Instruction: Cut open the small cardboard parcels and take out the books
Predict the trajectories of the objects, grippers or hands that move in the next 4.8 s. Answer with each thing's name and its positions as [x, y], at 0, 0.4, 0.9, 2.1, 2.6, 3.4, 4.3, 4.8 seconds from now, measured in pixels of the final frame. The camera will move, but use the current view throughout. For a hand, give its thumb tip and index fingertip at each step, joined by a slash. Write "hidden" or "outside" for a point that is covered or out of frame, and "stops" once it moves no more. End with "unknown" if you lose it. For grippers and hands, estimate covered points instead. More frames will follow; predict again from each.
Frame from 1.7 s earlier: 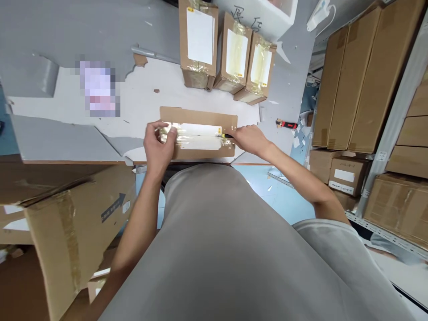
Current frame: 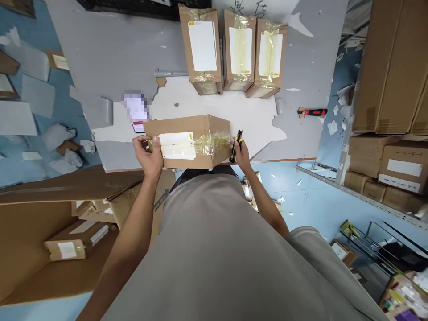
small taped cardboard parcel: [189, 142] [207, 136] [202, 137] [200, 138] [201, 138] [203, 142] stops
yellow and black utility knife: [236, 146] [246, 136] [236, 136] [180, 153] [181, 156] [180, 163] [188, 170] [189, 170]
left hand: [156, 138]/[149, 140] [178, 135]/[175, 138] [177, 122]/[178, 114] [179, 125]/[180, 120] [179, 125]/[180, 120] [179, 133]/[182, 125] [179, 132]/[177, 126] [180, 132]/[176, 126]
right hand: [237, 140]/[232, 138] [244, 138]/[243, 127] [232, 139]/[238, 125] [175, 160]/[185, 144] [174, 162]/[183, 148] [182, 176]/[189, 162] [197, 179]/[188, 166] [195, 175]/[192, 168]

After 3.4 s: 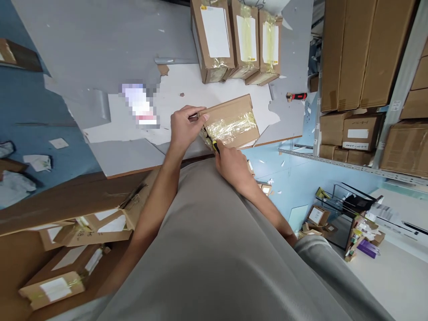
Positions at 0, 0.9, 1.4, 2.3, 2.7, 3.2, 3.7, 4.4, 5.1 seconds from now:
yellow and black utility knife: [213, 144] [221, 151] [223, 150] [213, 148] [225, 151] [264, 122] [254, 122] [251, 117] [258, 121]
left hand: [208, 116]/[207, 110] [209, 115]/[201, 112] [209, 115]/[200, 112] [210, 114]/[201, 112] [209, 113]/[199, 106] [254, 113]/[250, 102] [250, 117]/[248, 105] [251, 116]/[250, 105] [251, 119]/[251, 108]
right hand: [221, 155]/[218, 144] [232, 157]/[217, 148] [230, 153]/[222, 150] [227, 156]/[215, 145] [238, 155]/[222, 145] [265, 127]/[258, 113] [257, 126]/[250, 115] [255, 124]/[253, 114] [261, 125]/[257, 112]

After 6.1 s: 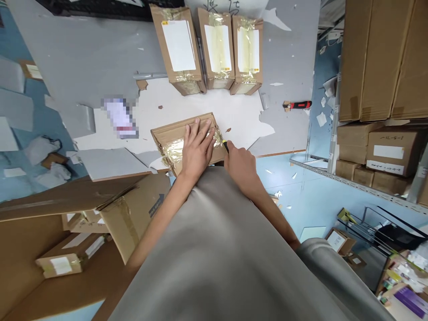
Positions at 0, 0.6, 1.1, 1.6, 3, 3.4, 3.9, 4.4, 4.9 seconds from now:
small taped cardboard parcel: [187, 143] [190, 137] [188, 138] [185, 140] [173, 151] [191, 146] [198, 145] stops
yellow and black utility knife: [225, 145] [232, 147] [233, 143] [223, 139] [218, 139] [233, 136] [205, 148] [187, 150] [212, 143]
left hand: [216, 140]/[218, 126] [215, 137]/[213, 125] [216, 135]/[211, 116] [218, 137]/[211, 114] [173, 159]/[168, 136] [166, 156]/[160, 145] [176, 155]/[173, 145] stops
right hand: [229, 152]/[227, 147] [229, 149]/[225, 142] [231, 146]/[226, 136] [223, 143]/[221, 129] [213, 128]/[214, 134] [229, 138]/[229, 141] [203, 151]/[201, 140] [188, 153]/[189, 149] [221, 143]/[222, 145]

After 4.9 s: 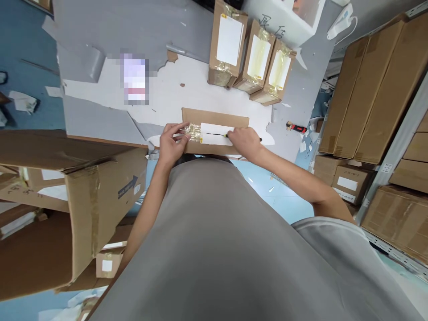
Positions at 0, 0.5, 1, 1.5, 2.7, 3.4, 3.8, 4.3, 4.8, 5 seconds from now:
small taped cardboard parcel: [214, 132] [205, 132] [198, 129] [213, 135] [217, 132] [220, 138] [221, 140] [219, 132] [220, 128] [219, 127]
yellow and black utility knife: [229, 136] [275, 134] [252, 129] [247, 131] [168, 147] [179, 157] [191, 164] [257, 155] [274, 146] [273, 142]
left hand: [191, 134]/[188, 123] [179, 129]/[171, 120] [160, 127]/[152, 120] [188, 120]/[190, 118] [198, 123]/[197, 113] [198, 130]/[201, 121] [198, 131]/[200, 123] [200, 114]/[196, 105] [245, 139]/[245, 131] [244, 139]/[244, 132]
right hand: [239, 137]/[236, 140] [257, 136]/[253, 137] [240, 129]/[232, 128] [242, 136]/[239, 124] [198, 156]/[197, 139] [204, 167]/[204, 155] [210, 174]/[205, 160] [247, 157]/[246, 143] [250, 148]/[250, 137] [251, 147]/[247, 133]

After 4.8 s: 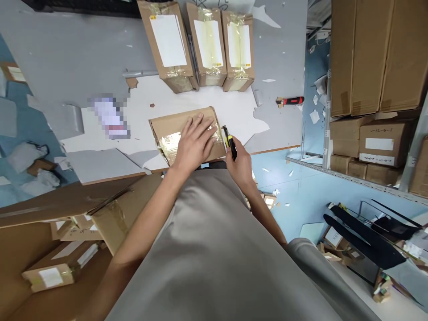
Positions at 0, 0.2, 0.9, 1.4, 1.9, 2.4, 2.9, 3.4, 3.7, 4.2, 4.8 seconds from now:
small taped cardboard parcel: [187, 137] [186, 137] [185, 139] [187, 137] [188, 135] [177, 146] [160, 151] [188, 128] [187, 126] [190, 130] [193, 134]
yellow and black utility knife: [231, 144] [230, 139] [217, 137] [215, 136] [226, 138] [247, 130] [234, 133] stops
white translucent wrapping sheet: hidden hidden hidden hidden hidden hidden hidden hidden hidden [199, 114] [191, 125]
left hand: [217, 140]/[218, 130] [218, 140]/[218, 132] [217, 142]/[219, 134] [215, 140]/[220, 131] [213, 139]/[220, 131] [200, 155]/[198, 137] [117, 170]/[118, 158] [151, 140]/[152, 133] [130, 141]/[156, 148] [173, 163]/[158, 145] [178, 152]/[183, 135]
right hand: [229, 147]/[227, 135] [228, 146]/[223, 131] [222, 151]/[224, 134] [224, 152]/[225, 136] [230, 157]/[233, 142] [247, 136]/[250, 128] [201, 132]/[199, 137] [224, 132]/[222, 138] [224, 127]/[227, 114] [220, 75]/[220, 78] [196, 127]/[194, 123]

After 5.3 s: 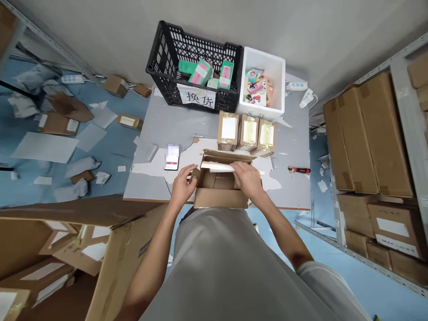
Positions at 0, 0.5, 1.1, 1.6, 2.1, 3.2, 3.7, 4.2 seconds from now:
small taped cardboard parcel: [223, 180] [207, 206] stops
green and white picture book: [219, 167] [229, 157] [220, 166] [204, 170] [224, 178] [249, 177] [215, 160] [223, 154]
white translucent wrapping sheet: [218, 167] [229, 156] [221, 164] [183, 158] [170, 170] [191, 164] [256, 180] hidden
left hand: [196, 176]/[198, 165] [204, 165]/[210, 155] [185, 161]/[180, 144] [198, 175]/[204, 169] [203, 178]/[207, 159] [235, 182]/[234, 176] [203, 167]/[202, 163] [213, 163]/[213, 159]
right hand: [235, 171]/[228, 167] [250, 156]/[247, 157] [240, 164]/[238, 162] [217, 171]/[229, 158] [235, 181]/[232, 178] [271, 176]/[258, 171] [272, 178]/[267, 179] [261, 177]/[265, 160]

